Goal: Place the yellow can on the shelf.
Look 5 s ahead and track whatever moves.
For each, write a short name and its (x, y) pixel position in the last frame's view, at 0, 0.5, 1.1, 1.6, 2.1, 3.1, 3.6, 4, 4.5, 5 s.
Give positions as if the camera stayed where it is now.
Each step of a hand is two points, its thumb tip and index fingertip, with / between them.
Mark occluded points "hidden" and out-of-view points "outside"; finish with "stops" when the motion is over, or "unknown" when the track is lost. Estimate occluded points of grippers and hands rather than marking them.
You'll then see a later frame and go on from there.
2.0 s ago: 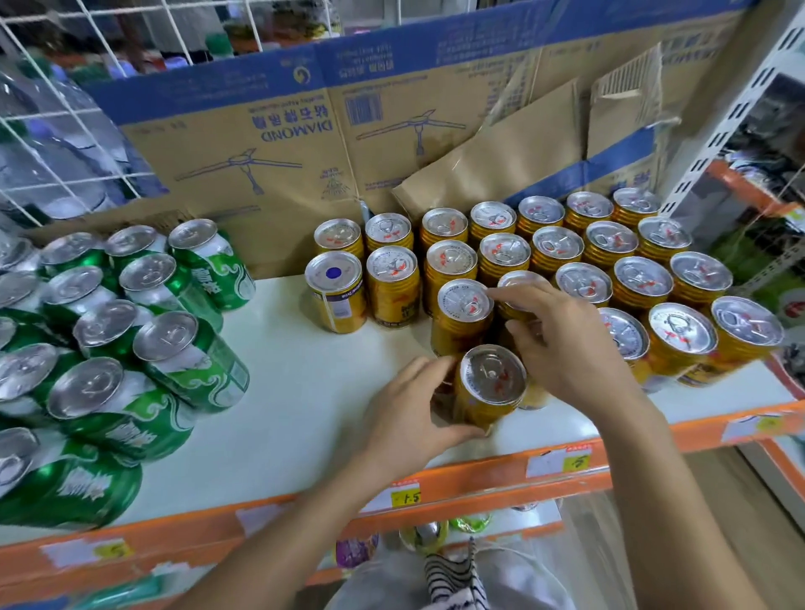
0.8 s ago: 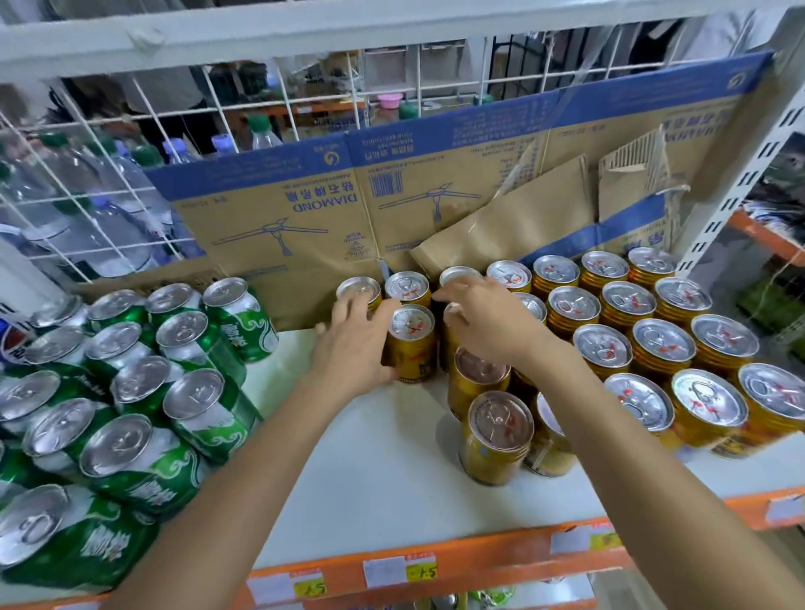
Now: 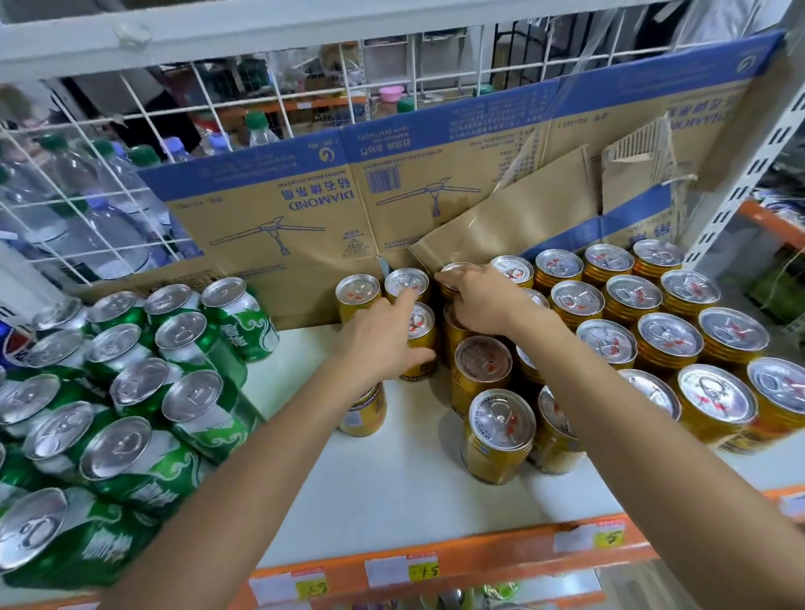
yellow can: (418, 340) (411, 385) (411, 385) (411, 385) (411, 385) (417, 386) (415, 364) (416, 340) (414, 341) (403, 331)
yellow can: (406, 284) (406, 284) (414, 302) (415, 299) (414, 301) (411, 289) stops
left hand: (436, 351)/(412, 295) (414, 300)/(398, 276) (413, 299)/(414, 274) (405, 306)/(404, 299) (400, 307)/(398, 300) (431, 403)/(427, 343) (419, 377)/(421, 310) (418, 351)/(405, 322) (425, 349)/(404, 329) (392, 399)/(375, 348)
right hand: (451, 301)/(437, 274) (452, 300)/(440, 280) (461, 283)/(455, 274) (442, 277)/(429, 264) (429, 292)/(429, 283) (451, 303)/(437, 288) (465, 311)/(444, 301) (441, 322)/(429, 313) (445, 321)/(431, 323) (426, 336)/(411, 317)

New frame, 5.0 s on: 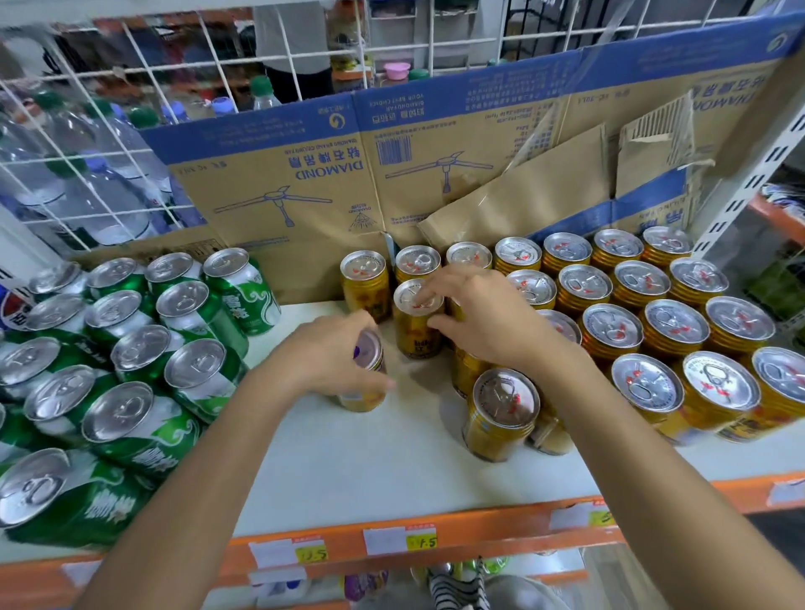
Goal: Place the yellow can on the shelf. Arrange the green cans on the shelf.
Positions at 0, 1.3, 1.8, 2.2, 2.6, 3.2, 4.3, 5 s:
yellow can: (362, 371) (419, 364) stops
yellow can: (365, 283) (365, 283) (365, 283) (361, 284) (354, 306) (355, 434) (438, 443) (444, 465)
left hand: (394, 376)/(378, 325) (415, 393)/(401, 345) (405, 395)/(401, 354) (383, 303)/(352, 252) (380, 326)/(340, 274) (389, 434)/(354, 358) (443, 465)/(407, 402) (384, 406)/(379, 361)
right hand: (431, 314)/(416, 295) (409, 376)/(392, 310) (404, 372)/(392, 321) (414, 332)/(405, 307) (419, 338)/(408, 305) (390, 367)/(359, 345) (500, 409)/(443, 386) (455, 421)/(422, 401)

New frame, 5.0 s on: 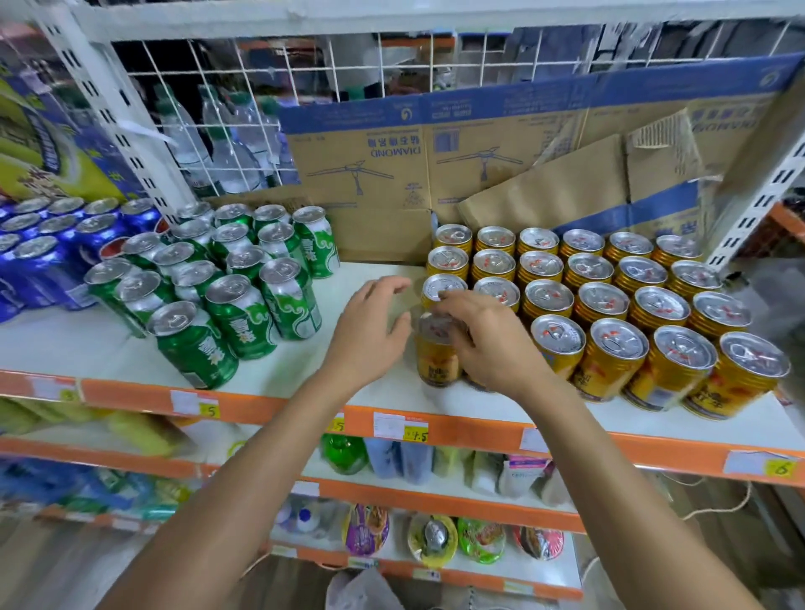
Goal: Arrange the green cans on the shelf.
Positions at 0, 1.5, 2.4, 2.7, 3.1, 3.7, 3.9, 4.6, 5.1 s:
green can: (282, 244) (282, 244) (281, 248) (280, 246) (253, 207) (65, 211) (79, 238) (97, 275) (98, 262)
green can: (291, 298) (291, 298) (291, 298) (292, 297) (305, 242) (141, 152) (121, 168) (151, 228) (149, 226)
left hand: (404, 312)/(406, 283) (317, 226)/(302, 219) (304, 257)/(292, 223) (302, 254)/(292, 223) (274, 208)/(268, 169) (90, 198)/(64, 167) (103, 236)/(82, 211) (120, 238)/(117, 232) (162, 192)/(183, 170)
right hand: (452, 326)/(432, 315) (311, 272)/(334, 255) (326, 290)/(346, 266) (308, 319)/(295, 291) (293, 284)/(307, 243) (115, 164)/(164, 141) (105, 186)/(134, 137) (140, 226)/(152, 204) (175, 190)/(183, 186)

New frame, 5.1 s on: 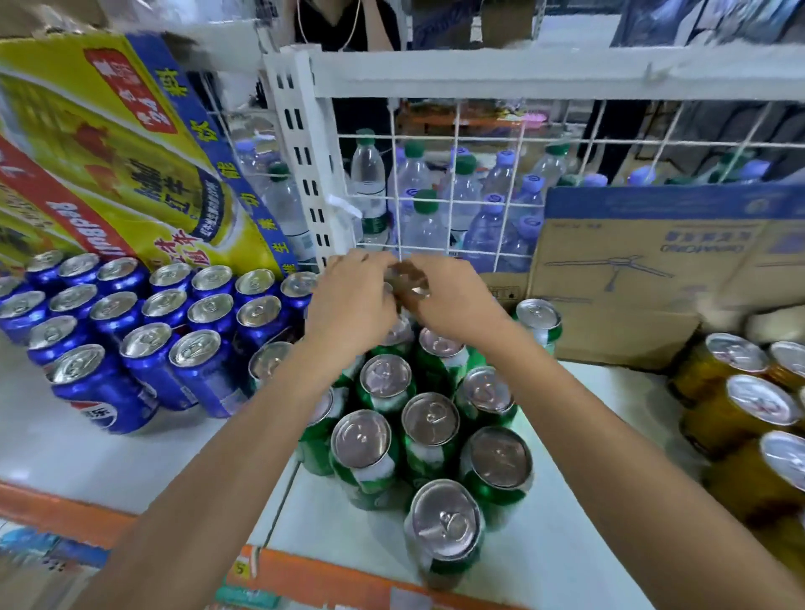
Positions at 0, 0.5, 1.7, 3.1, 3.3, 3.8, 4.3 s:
green can: (537, 326) (537, 326) (530, 334) (535, 335) (536, 335) (559, 332) (559, 332)
green can: (485, 399) (485, 399) (485, 399) (485, 399) (485, 399) (490, 399) (531, 384)
left hand: (378, 289)/(396, 257) (519, 333)/(528, 293) (539, 333)/(532, 303) (530, 336)/(528, 325) (527, 331)/(526, 318) (480, 417)/(530, 391) (528, 389)/(553, 344)
right hand: (396, 288)/(395, 277) (539, 367)/(563, 332) (510, 374)/(533, 349) (507, 377)/(530, 350) (506, 376)/(529, 348) (509, 464)/(491, 394) (517, 420)/(547, 387)

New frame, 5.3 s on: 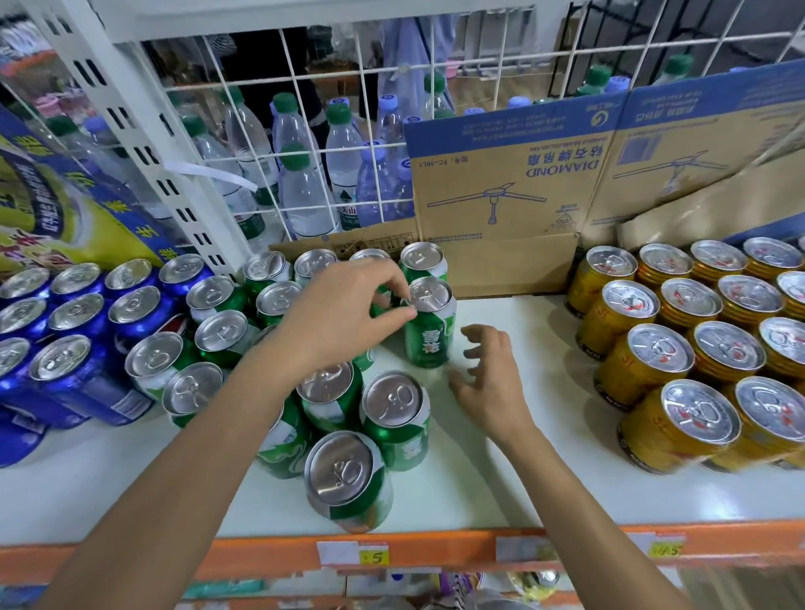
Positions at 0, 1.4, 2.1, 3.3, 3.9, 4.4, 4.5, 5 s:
green can: (429, 322) (427, 305) (427, 305) (427, 305) (427, 305) (427, 305) (427, 305) (419, 306)
green can: (396, 419) (433, 368) (432, 361) stops
green can: (348, 480) (348, 480) (374, 470) (443, 431) stops
green can: (370, 260) (370, 260) (370, 260) (370, 260) (375, 281) (372, 279) (373, 280) (364, 269)
left hand: (418, 312)/(409, 299) (422, 383)/(413, 354) (381, 514)/(409, 433) (440, 344)/(427, 327) (378, 285)/(375, 247) (376, 288)/(364, 266) (376, 288)/(363, 271) (349, 334)/(361, 276)
right hand: (451, 375)/(459, 330) (432, 411)/(440, 356) (445, 414)/(446, 354) (483, 344)/(463, 313) (410, 262)/(411, 256) (403, 267)/(402, 246) (403, 267)/(401, 244) (401, 305)/(409, 275)

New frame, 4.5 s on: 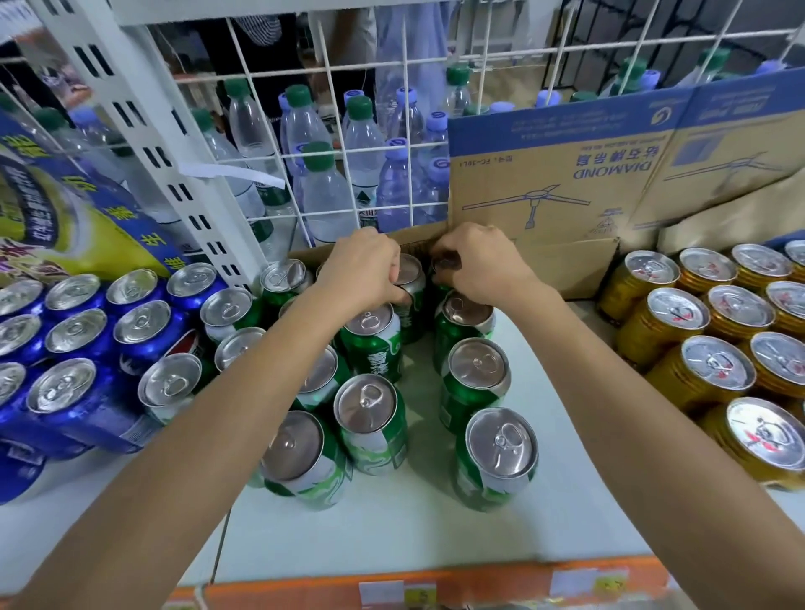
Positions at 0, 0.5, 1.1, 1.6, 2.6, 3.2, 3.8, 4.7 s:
green can: (371, 340) (379, 337) (411, 341) (409, 341) (405, 322) stops
green can: (371, 421) (371, 421) (371, 421) (371, 421) (398, 409) (409, 400) (403, 406) (403, 406)
green can: (304, 459) (304, 459) (304, 459) (304, 459) (304, 459) (304, 459) (304, 459) (420, 475)
left hand: (406, 298)/(393, 281) (383, 351)/(391, 286) (419, 342)/(418, 290) (416, 345)/(421, 286) (412, 422)/(422, 351) (415, 408)/(431, 334) (364, 458)/(379, 369) (441, 495)/(442, 420)
right hand: (434, 275)/(430, 250) (438, 318)/(443, 285) (438, 318)/(444, 283) (438, 319)/(443, 289) (450, 370)/(447, 349) (462, 382)/(444, 350) (466, 392)/(443, 345) (458, 448)/(456, 414)

